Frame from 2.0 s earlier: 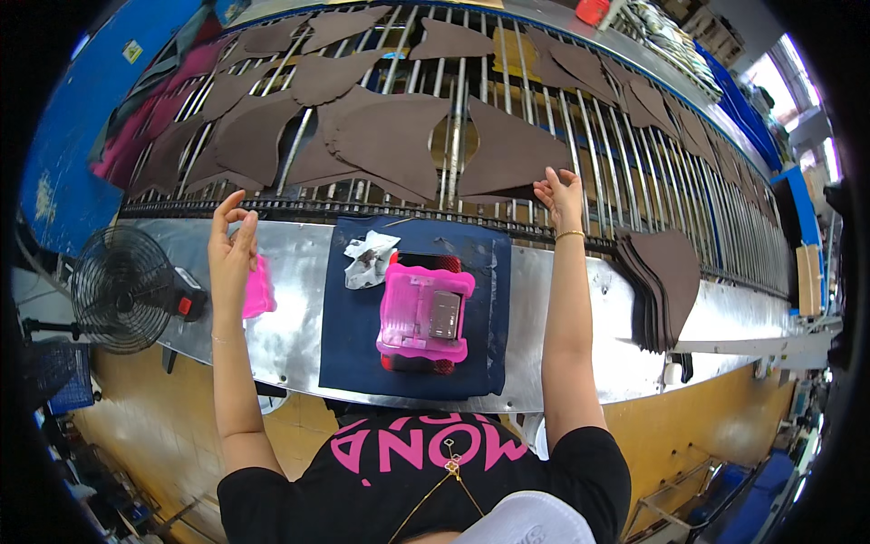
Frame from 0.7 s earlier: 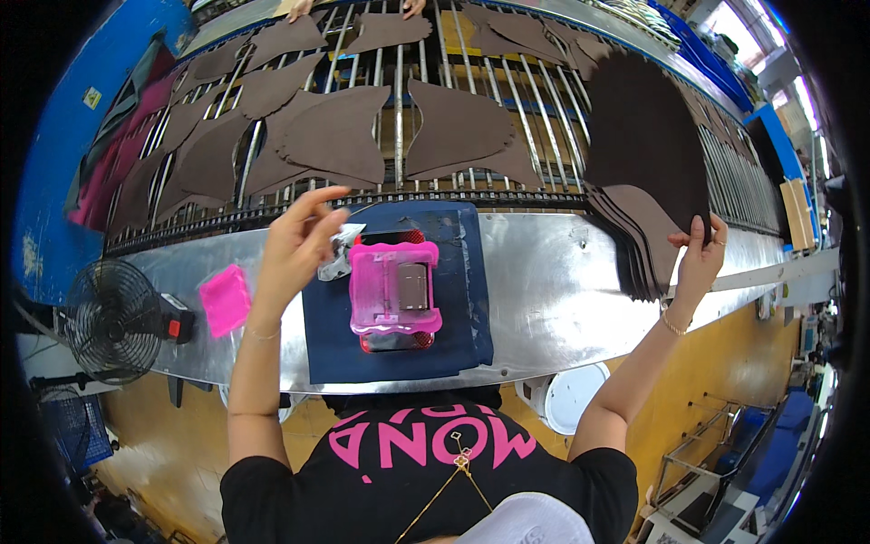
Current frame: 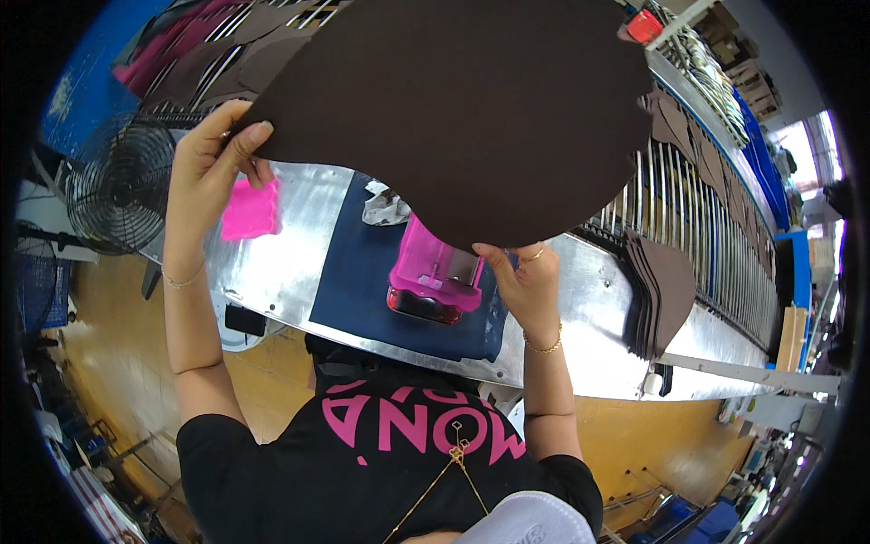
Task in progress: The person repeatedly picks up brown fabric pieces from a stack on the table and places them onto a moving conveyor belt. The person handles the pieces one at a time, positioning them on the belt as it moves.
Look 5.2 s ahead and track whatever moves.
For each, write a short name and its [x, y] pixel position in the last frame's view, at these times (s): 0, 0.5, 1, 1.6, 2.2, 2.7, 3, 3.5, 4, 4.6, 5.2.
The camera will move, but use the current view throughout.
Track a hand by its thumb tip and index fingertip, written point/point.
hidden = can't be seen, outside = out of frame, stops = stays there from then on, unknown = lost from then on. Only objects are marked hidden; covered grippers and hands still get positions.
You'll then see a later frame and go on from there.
brown fabric piece: [469, 109] [520, 271] [670, 290] [563, 108] [523, 106] stops
brown fabric piece: [670, 286] [670, 286] [670, 286] [670, 286] [670, 286] [666, 282] [684, 273] [544, 101] [443, 132] [591, 328] [606, 169]
left hand: [264, 134]/[271, 119] [398, 216]/[401, 211] [620, 201]/[623, 200] [521, 59]/[553, 11] [296, 125]/[304, 102] [336, 142]/[346, 148] [371, 160]/[376, 164] [378, 130]/[379, 118] [268, 178]/[271, 169] [495, 276]/[492, 271] [643, 90]/[659, 74]
right hand: [478, 245]/[485, 236] [545, 312]/[545, 305] [678, 364]/[690, 356] [577, 157]/[583, 154] [656, 244]/[662, 249] [660, 328]/[665, 341] [692, 316]/[695, 314] [567, 249]/[577, 228] [481, 263]/[484, 250] [610, 371]/[615, 364] [625, 194]/[623, 202]

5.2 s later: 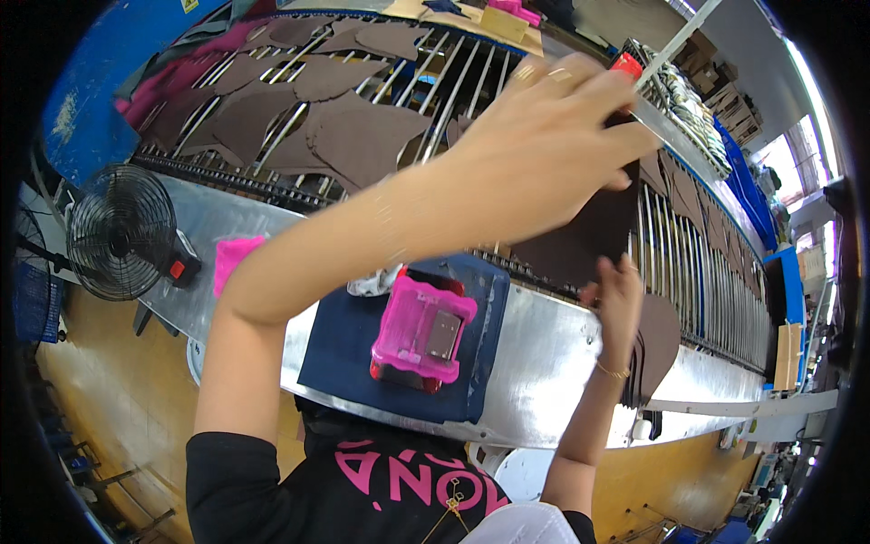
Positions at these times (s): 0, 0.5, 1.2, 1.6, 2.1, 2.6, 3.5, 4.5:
brown fabric piece: [582, 238] [453, 97] [441, 114] stops
brown fabric piece: [658, 337] [658, 337] [658, 337] [652, 330] [653, 331] [658, 321] [433, 223] [626, 334]
left hand: [612, 169]/[630, 151] [374, 410]/[429, 410] [393, 419]/[433, 409] [367, 352]/[390, 333] [400, 367]/[415, 340] [405, 352]/[417, 330] [242, 234]/[244, 219] [624, 295]/[636, 250]
right hand: [603, 257]/[601, 264] [465, 138]/[479, 137] [552, 212]/[553, 221] [645, 373]/[652, 381] [660, 375]/[660, 379] [672, 363]/[679, 357] [451, 334]/[449, 327] [681, 402]/[684, 399]

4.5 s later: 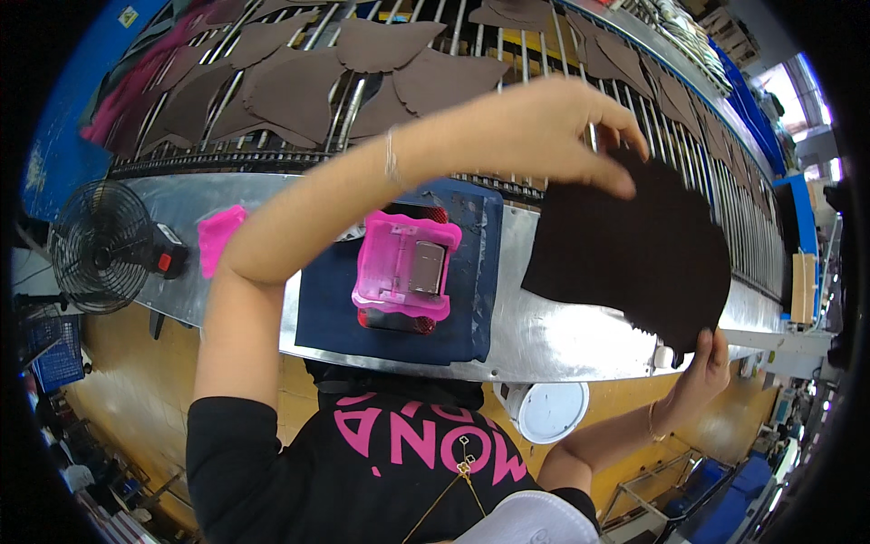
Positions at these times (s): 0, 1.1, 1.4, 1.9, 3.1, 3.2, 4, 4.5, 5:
brown fabric piece: [636, 252] [453, 101] [433, 86] stops
brown fabric piece: hidden [680, 242] [620, 125] [380, 121] [591, 127] [572, 127] [549, 137] stops
brown fabric piece: hidden hidden hidden [671, 256] [671, 256] [671, 256] [663, 250] [708, 188] [428, 106]
left hand: [625, 202]/[634, 150] [414, 89]/[395, 72] [464, 158]/[457, 94] [189, 198]/[194, 187] [352, 183]/[358, 140] [304, 186]/[307, 149] [288, 158]/[291, 140] [312, 178]/[317, 154] [244, 162]/[252, 145]
right hand: [703, 330]/[706, 327] [693, 296]/[700, 296] [664, 252]/[678, 241] [432, 264]/[433, 250] [643, 186]/[643, 178] [623, 173]/[622, 167] [663, 299]/[667, 313] [722, 267]/[727, 263] [493, 235]/[500, 219]

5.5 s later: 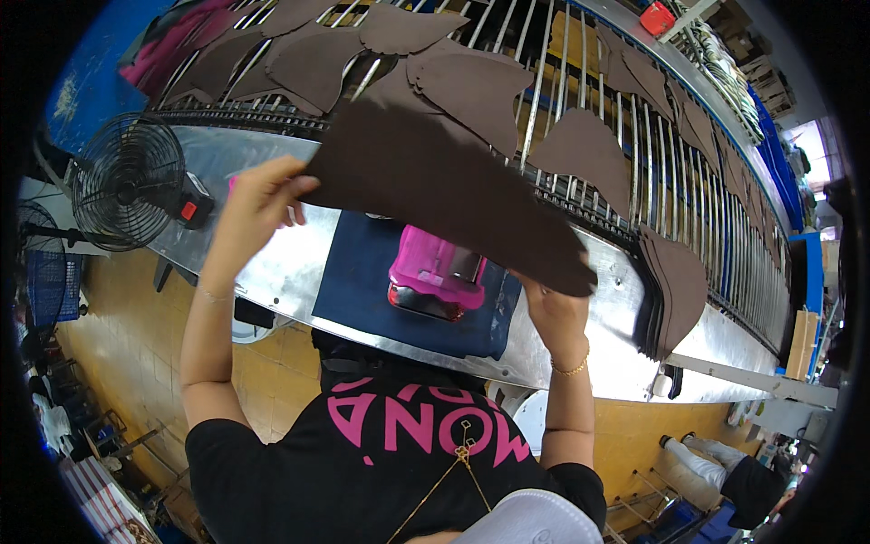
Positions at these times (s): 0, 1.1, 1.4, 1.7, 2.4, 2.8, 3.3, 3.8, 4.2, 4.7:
brown fabric piece: [442, 188] [651, 147] [580, 123] [570, 131] [504, 129] stops
brown fabric piece: [681, 282] [681, 282] [681, 282] [681, 282] [680, 287] [710, 268] [545, 102] [417, 115] [564, 287] [688, 290]
left hand: [305, 182]/[312, 177] [448, 74]/[445, 22] [298, 125]/[283, 89] [311, 134]/[294, 91] [367, 139]/[358, 85] [381, 158]/[380, 101] [364, 132]/[365, 119] [257, 163]/[248, 153] [421, 222]/[423, 213] [629, 178]/[638, 182]
right hand: [519, 266]/[517, 254] [657, 198]/[662, 197] [599, 156]/[605, 149] [607, 159]/[619, 164] [669, 328]/[675, 342] [725, 312]/[727, 309] [622, 233]/[614, 212] [481, 249]/[482, 237] [560, 326]/[564, 318] [688, 367]/[689, 365]

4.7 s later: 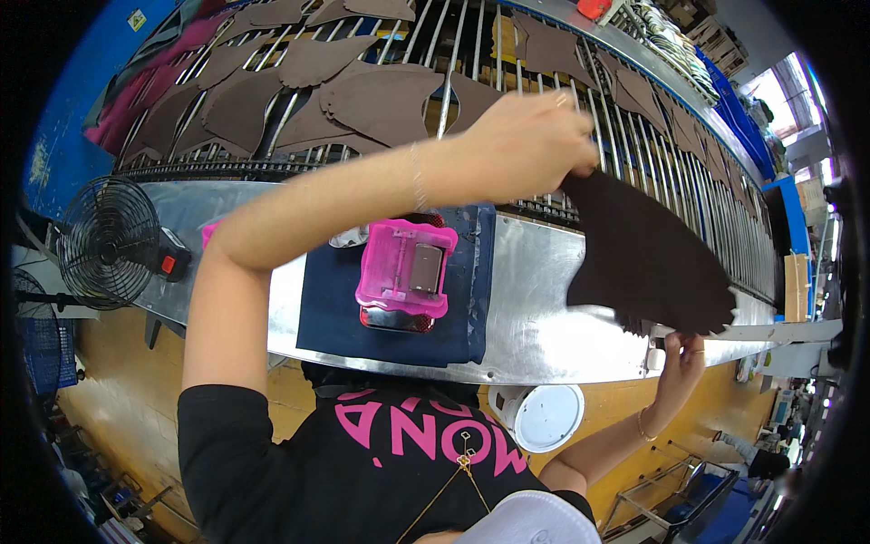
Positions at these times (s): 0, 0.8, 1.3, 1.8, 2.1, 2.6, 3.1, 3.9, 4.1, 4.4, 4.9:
brown fabric piece: [646, 258] [501, 102] [475, 104] stops
brown fabric piece: [651, 256] [651, 256] [651, 256] [654, 259] [665, 165] [369, 127] [472, 288] [604, 246] [532, 107] [431, 33] [413, 56]
left hand: [563, 164]/[574, 165] [312, 108]/[309, 72] [292, 162]/[284, 133] [316, 177]/[310, 142] [385, 190]/[374, 142] [208, 181]/[213, 173] [340, 235]/[345, 226] [535, 215]/[540, 201] [450, 118]/[452, 117] [393, 64]/[396, 59] [392, 73]/[392, 73]
right hand: [672, 333]/[673, 332] [512, 133]/[512, 136] [642, 272]/[645, 283] [662, 304]/[671, 303] [686, 260]/[684, 250] [433, 247]/[428, 229] [515, 306]/[515, 290] [695, 228]/[692, 214] [777, 242]/[780, 210] [677, 250]/[680, 236] [661, 311]/[661, 304]

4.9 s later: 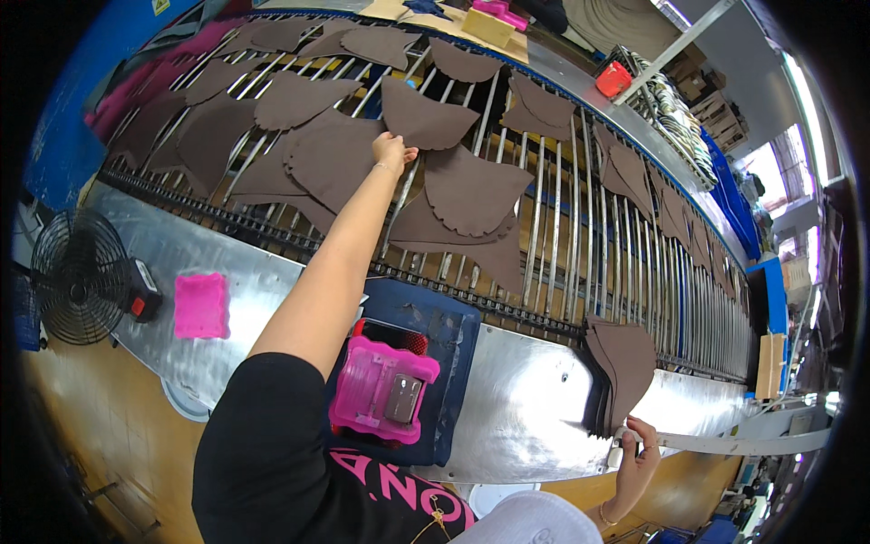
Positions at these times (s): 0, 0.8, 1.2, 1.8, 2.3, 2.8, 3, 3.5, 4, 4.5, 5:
brown fabric piece: [426, 118] [405, 117] stops
brown fabric piece: [628, 364] [621, 352] [638, 351] [404, 242] [407, 386] [604, 406] [592, 392] [479, 198] [474, 204] [468, 217] [457, 245]
brown fabric piece: hidden hidden hidden [618, 404] [618, 404] [620, 377] [620, 371] [620, 359] [633, 365] [613, 275] [348, 302]
left hand: [400, 134]/[401, 133] [310, 225]/[316, 205] [328, 293]/[336, 276] [203, 269]/[207, 253] [294, 340]/[296, 332] [536, 417]/[565, 370] [575, 353]/[558, 336] [433, 192]/[434, 177] [435, 198]/[423, 165] [446, 274]/[443, 260] [181, 297]/[185, 281]
right hand: [628, 433]/[630, 426] [626, 395]/[638, 397] [651, 397]/[654, 393] [437, 387]/[438, 372] [483, 417]/[478, 409] [648, 470]/[648, 465] [654, 441]/[658, 431] [614, 402]/[624, 407] [638, 406]/[645, 406] [626, 396]/[626, 379] [420, 389]/[414, 378]

